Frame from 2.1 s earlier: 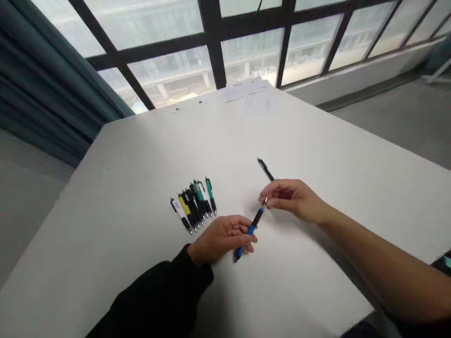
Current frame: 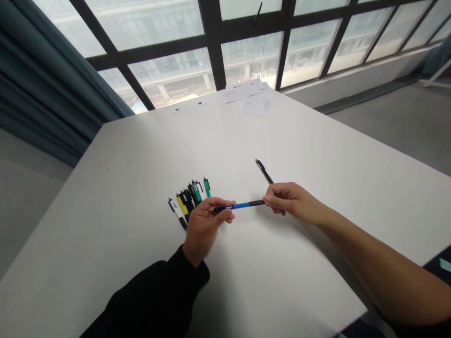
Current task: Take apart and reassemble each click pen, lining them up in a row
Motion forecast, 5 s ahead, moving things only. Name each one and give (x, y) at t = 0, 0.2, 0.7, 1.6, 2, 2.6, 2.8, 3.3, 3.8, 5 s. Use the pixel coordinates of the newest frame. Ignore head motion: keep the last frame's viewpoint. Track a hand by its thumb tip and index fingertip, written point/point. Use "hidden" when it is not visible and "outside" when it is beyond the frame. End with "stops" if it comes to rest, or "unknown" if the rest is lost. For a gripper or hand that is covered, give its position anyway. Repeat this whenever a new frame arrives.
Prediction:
blue click pen: (240, 206) (243, 225) (251, 244) (251, 244) (239, 213) (257, 180) (261, 175) stops
green click pen: (208, 190) (208, 190) (208, 190) (208, 190) (208, 190) (208, 190) (208, 190) (207, 196) (227, 198) (231, 198)
left hand: (233, 210)/(228, 205) (234, 211)/(235, 203) (254, 223)/(257, 229) (255, 224)/(253, 231) (235, 203)/(234, 201) (224, 201)/(217, 192) (221, 204)/(218, 200) (218, 205)/(208, 203) (218, 205)/(217, 206) (213, 199)/(213, 196)
right hand: (260, 200)/(271, 210) (257, 218)/(252, 237) (247, 205)/(244, 242) (246, 206)/(244, 240) (243, 231)/(254, 234) (265, 189)/(274, 196) (266, 188)/(277, 196) (266, 187)/(278, 196) (260, 192)/(261, 193) (263, 191)/(264, 192)

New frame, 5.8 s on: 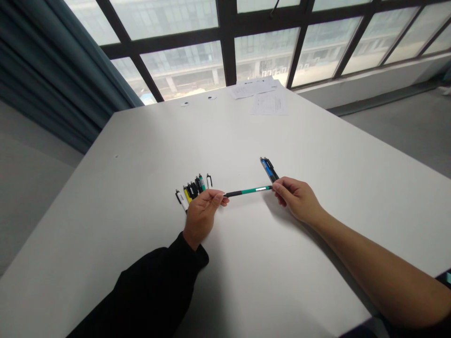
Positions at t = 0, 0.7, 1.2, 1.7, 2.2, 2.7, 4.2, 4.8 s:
green click pen: (247, 192) (247, 193) (247, 194) (257, 203) (259, 227) (236, 228) (227, 225) (220, 220)
silver pen tip cone: hidden hidden hidden hidden (286, 255) hidden (255, 214) (259, 209)
left hand: (223, 192)/(223, 197) (222, 194)/(225, 202) (222, 195)/(227, 207) (244, 208)/(254, 225) (270, 241)/(267, 235) (256, 222)/(251, 227) (247, 211)/(250, 234) (242, 204)/(253, 220)
right hand: (272, 184)/(274, 194) (273, 184)/(278, 197) (273, 183)/(282, 199) (273, 181)/(283, 197) (262, 196)/(267, 223) (252, 210)/(269, 224) (257, 218)/(259, 215) (265, 206)/(262, 207)

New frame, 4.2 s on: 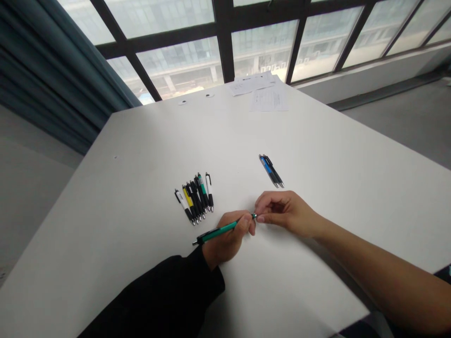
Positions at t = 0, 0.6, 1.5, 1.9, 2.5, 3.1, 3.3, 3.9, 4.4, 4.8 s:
green click pen: (225, 229) (219, 223) (213, 218) (213, 218) (215, 217) (212, 214) (213, 215) (223, 227) (254, 207) (256, 214)
silver pen tip cone: (255, 216) (259, 210) (264, 202) stops
left hand: (247, 213)/(250, 236) (241, 205)/(253, 222) (237, 208)/(245, 220) (236, 208)/(244, 219) (238, 207)/(246, 219) (236, 205)/(241, 222) (235, 206)/(241, 222) (235, 215)/(257, 199) (244, 212)/(240, 205) (249, 219)/(247, 216)
right hand: (257, 220)/(259, 217) (266, 206)/(262, 207) (273, 209)/(278, 211) (275, 207)/(275, 208) (267, 211)/(266, 207) (280, 209)/(279, 211) (280, 207)/(278, 209) (263, 214)/(263, 217) (276, 205)/(280, 203) (280, 214)/(282, 215)

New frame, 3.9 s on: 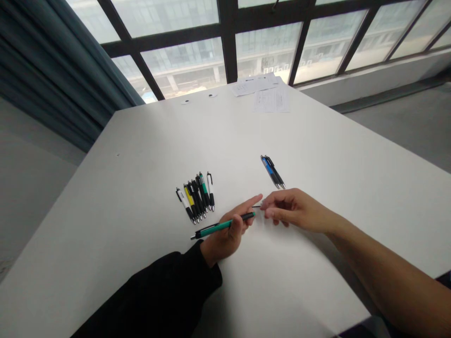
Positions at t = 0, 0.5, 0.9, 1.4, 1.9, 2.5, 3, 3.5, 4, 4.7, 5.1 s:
green click pen: (224, 225) (255, 206) (257, 214) (260, 212) (262, 217) (266, 220) (264, 226) (265, 230) (266, 230) (267, 226) (266, 224)
thin ink refill: (257, 207) (257, 207) (257, 207) (257, 207) (257, 207) (262, 208) (279, 185) (289, 189) (290, 190) hidden hidden
left hand: (236, 213)/(258, 199) (244, 211)/(241, 204) (250, 218)/(248, 216) (247, 212)/(242, 205) (225, 198)/(219, 211) (259, 225)/(257, 223) (266, 243)/(263, 237) (263, 245)/(265, 243) (264, 245)/(263, 242) (265, 238)/(265, 236) (265, 238)/(265, 235)
right hand: (264, 213)/(264, 216) (277, 205)/(280, 203) (281, 214)/(283, 215) (280, 209)/(282, 207) (283, 201)/(284, 202) (281, 210)/(281, 211) (301, 186)/(303, 184) (305, 170)/(302, 175) (302, 171)/(301, 176) (283, 199)/(279, 195) (271, 200)/(272, 198)

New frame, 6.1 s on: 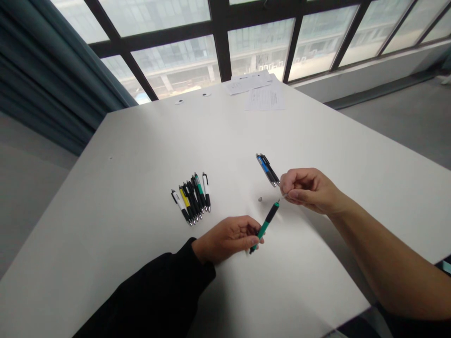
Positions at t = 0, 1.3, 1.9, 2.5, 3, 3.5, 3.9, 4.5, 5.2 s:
green click pen: (265, 226) (265, 225) (264, 225) (262, 226) (260, 226) (261, 228) (260, 228) (232, 213) (270, 223)
silver pen tip cone: (260, 198) (260, 198) (281, 188) (277, 198) (276, 199) (274, 200) (273, 201) (204, 207) hidden
left hand: (261, 243)/(262, 239) (261, 241)/(263, 238) (263, 244)/(260, 236) (264, 250)/(264, 235) (264, 247)/(263, 239) (265, 249)/(262, 241) (264, 250)/(262, 241) (254, 220)/(244, 217) (281, 243)/(268, 231)
right hand: (287, 195)/(288, 193) (268, 191)/(254, 187) (283, 191)/(277, 178) (277, 203)/(274, 198) (271, 195)/(282, 209) (267, 202)/(280, 212) (266, 204)/(274, 212) (253, 229)/(252, 219) (268, 186)/(266, 207)

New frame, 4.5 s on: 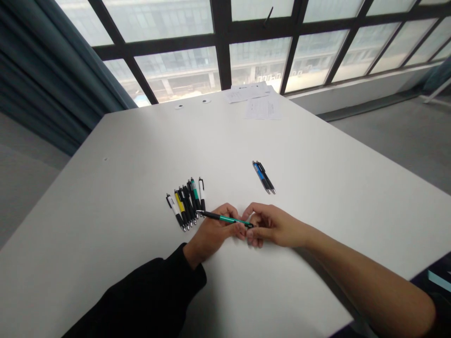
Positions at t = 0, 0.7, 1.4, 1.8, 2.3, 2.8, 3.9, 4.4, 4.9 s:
green click pen: (225, 219) (262, 230) (263, 230) (263, 229) (260, 228) (234, 201) (259, 179) (255, 177) (255, 177)
white click pen: (202, 195) (202, 195) (202, 195) (202, 195) (202, 195) (202, 195) (203, 193) (235, 204) (238, 194)
left hand: (247, 226)/(237, 223) (272, 249)/(260, 237) (271, 248)/(262, 239) (271, 247)/(261, 235) (268, 244)/(261, 235) (243, 213)/(236, 207) (209, 199)/(201, 200) (226, 210)/(228, 209) (218, 203)/(216, 199)
right hand: (246, 236)/(245, 225) (261, 194)/(259, 214) (263, 194)/(261, 220) (261, 194)/(263, 228) (260, 194)/(260, 224) (242, 234)/(259, 236) (261, 195)/(269, 204) (255, 199)/(253, 197) (263, 189)/(263, 188)

